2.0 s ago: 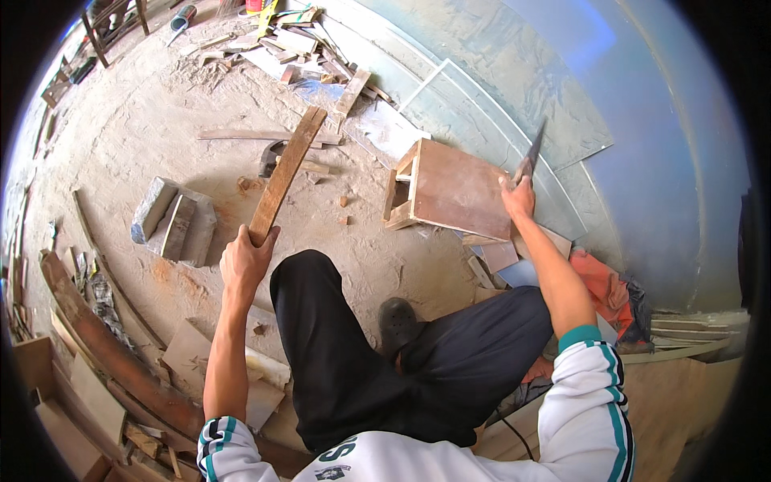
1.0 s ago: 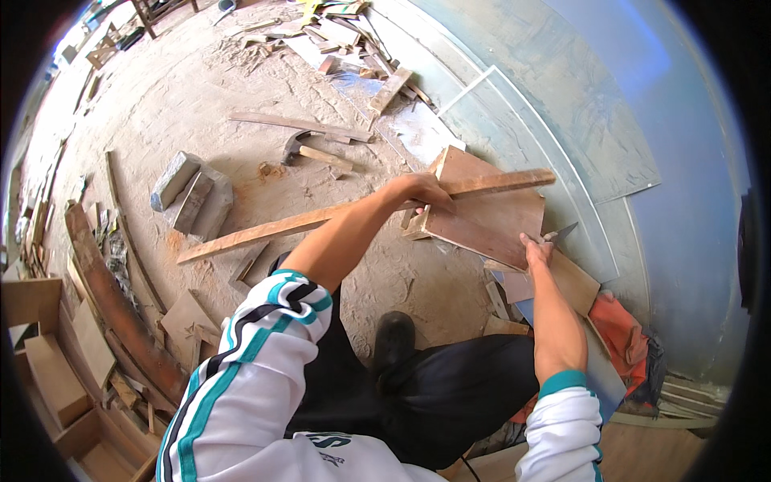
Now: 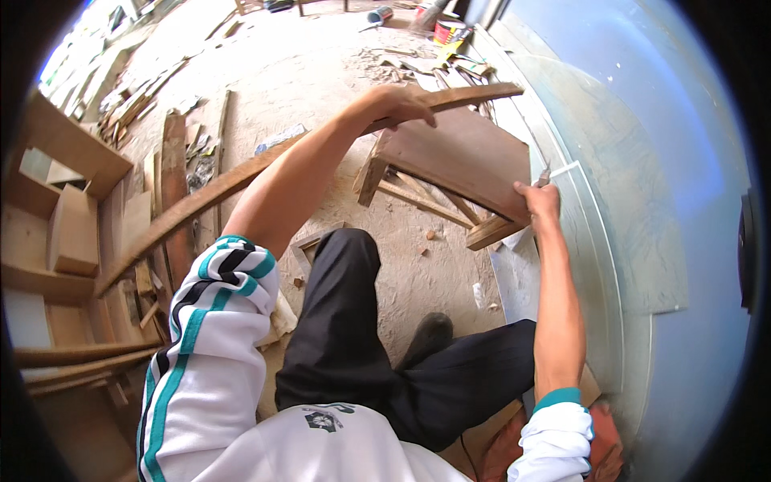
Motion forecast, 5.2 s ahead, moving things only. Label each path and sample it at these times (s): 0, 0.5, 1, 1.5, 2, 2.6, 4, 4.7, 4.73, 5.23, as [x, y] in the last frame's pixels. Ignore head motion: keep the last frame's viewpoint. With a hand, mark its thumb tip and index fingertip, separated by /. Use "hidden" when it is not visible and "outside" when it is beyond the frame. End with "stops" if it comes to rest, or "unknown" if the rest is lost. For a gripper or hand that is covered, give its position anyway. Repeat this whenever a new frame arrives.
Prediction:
long wooden slat: [287, 149] [293, 167] [288, 211] [253, 236] [261, 265] [261, 265] [261, 265] [262, 248] [261, 248] [262, 228]
hand saw with wooden handle: [543, 178] [433, 141] [413, 146] [405, 136] [372, 148] [352, 144] [354, 148] [416, 145] [417, 145] [408, 157]
small wooden stool: [458, 163] [354, 179] [354, 198] [358, 209] [357, 210] [365, 209] [349, 226] [362, 221] [364, 221] [356, 219]
small gray L-shaped wood piece: [308, 247] [308, 247] [308, 247] [308, 247] [308, 247] [309, 281] [214, 292] hidden hidden hidden
left hand: [441, 127]/[411, 124] [315, 169]/[289, 186] [310, 213]/[294, 232] [269, 226]/[249, 222] [313, 273]/[298, 270] [308, 262]/[304, 266] [221, 300]/[208, 302] [260, 266]/[256, 268] [257, 267]/[254, 268] [253, 238]/[251, 242]
right hand: [514, 185]/[525, 192] [413, 171]/[434, 162] [407, 178]/[422, 164] [396, 177]/[415, 166] [368, 191]/[390, 180] [357, 206]/[377, 185] [359, 193]/[379, 180] [403, 190]/[424, 176] [403, 191]/[424, 177] [398, 191]/[415, 178]

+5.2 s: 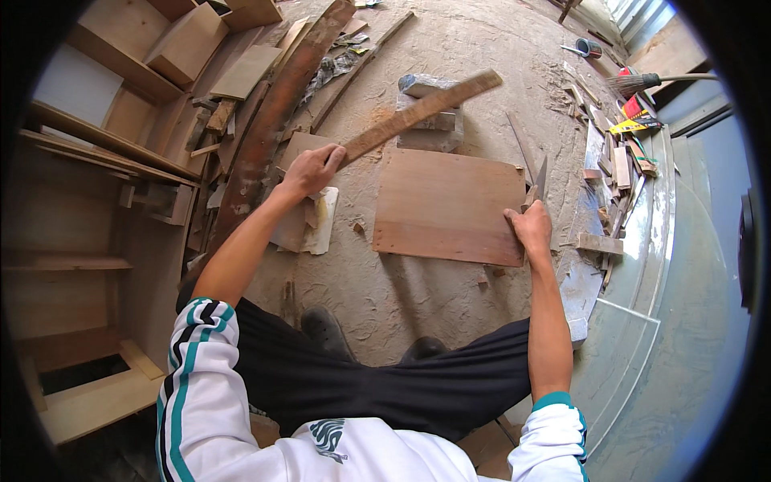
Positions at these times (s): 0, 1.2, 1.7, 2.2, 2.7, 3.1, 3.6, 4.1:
long wooden slat: [355, 147] [433, 191] [414, 188] [453, 177] [467, 167] [465, 168] [478, 176] [476, 178]
hand saw with wooden handle: [537, 188] [557, 203] [555, 204] [557, 198] [554, 197] [550, 198] [550, 196] [549, 202]
left hand: [341, 151]/[338, 153] [380, 184]/[374, 173] [525, 179]/[516, 170] [508, 186]/[502, 170] [506, 187]/[499, 169] [500, 189]/[494, 169] [504, 195]/[496, 172] [511, 210]/[500, 195]
right hand: [505, 212]/[528, 212] [538, 196]/[544, 204] [540, 200]/[549, 209] [536, 215]/[545, 223] [531, 214]/[540, 224] [528, 213]/[537, 221] [529, 216]/[538, 226] [527, 227]/[536, 235]

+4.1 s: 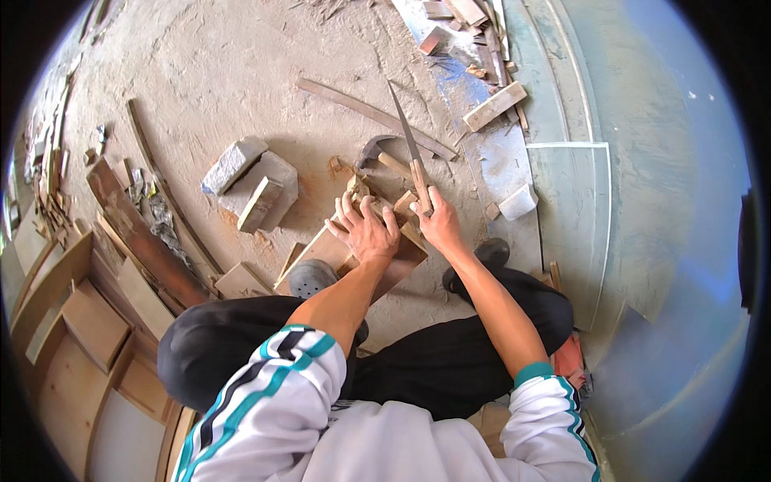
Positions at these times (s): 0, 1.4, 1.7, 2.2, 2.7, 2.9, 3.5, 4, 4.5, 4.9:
long wooden slat: [343, 268] [340, 261] [340, 261] [340, 259] [340, 264] [339, 265] [401, 198] stops
hand saw with wooden handle: [412, 151] [425, 243] [434, 253] [437, 266] [431, 254] stops
right hand: [412, 206]/[425, 197] [455, 288]/[466, 293] [465, 298]/[478, 304] [469, 314]/[480, 319] [467, 318]/[477, 319] [463, 318]/[474, 320] [454, 315]/[469, 323] [461, 314]/[472, 322] stops

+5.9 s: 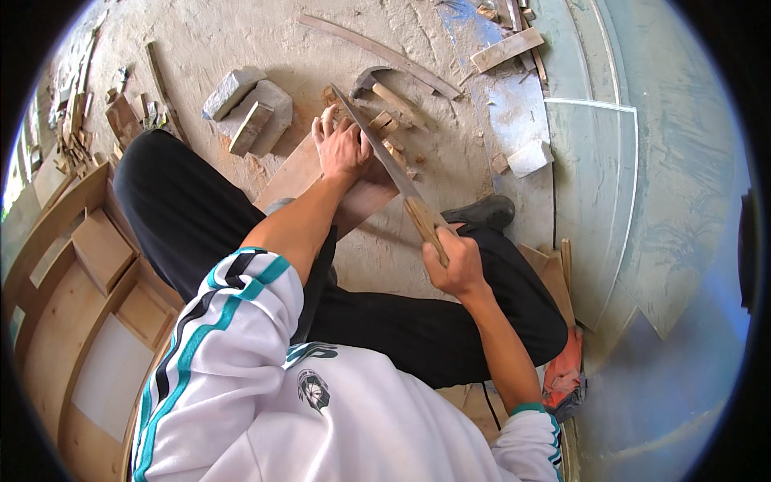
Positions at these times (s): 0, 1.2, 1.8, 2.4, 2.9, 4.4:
hand saw with wooden handle: [396, 176] [383, 158] [398, 189] [374, 146] [375, 142] [398, 183]
right hand: [427, 248]/[439, 250] [411, 228]/[424, 237] [419, 257]/[433, 270] [399, 203]/[412, 217] [385, 182]/[404, 205] [416, 230]/[425, 250]

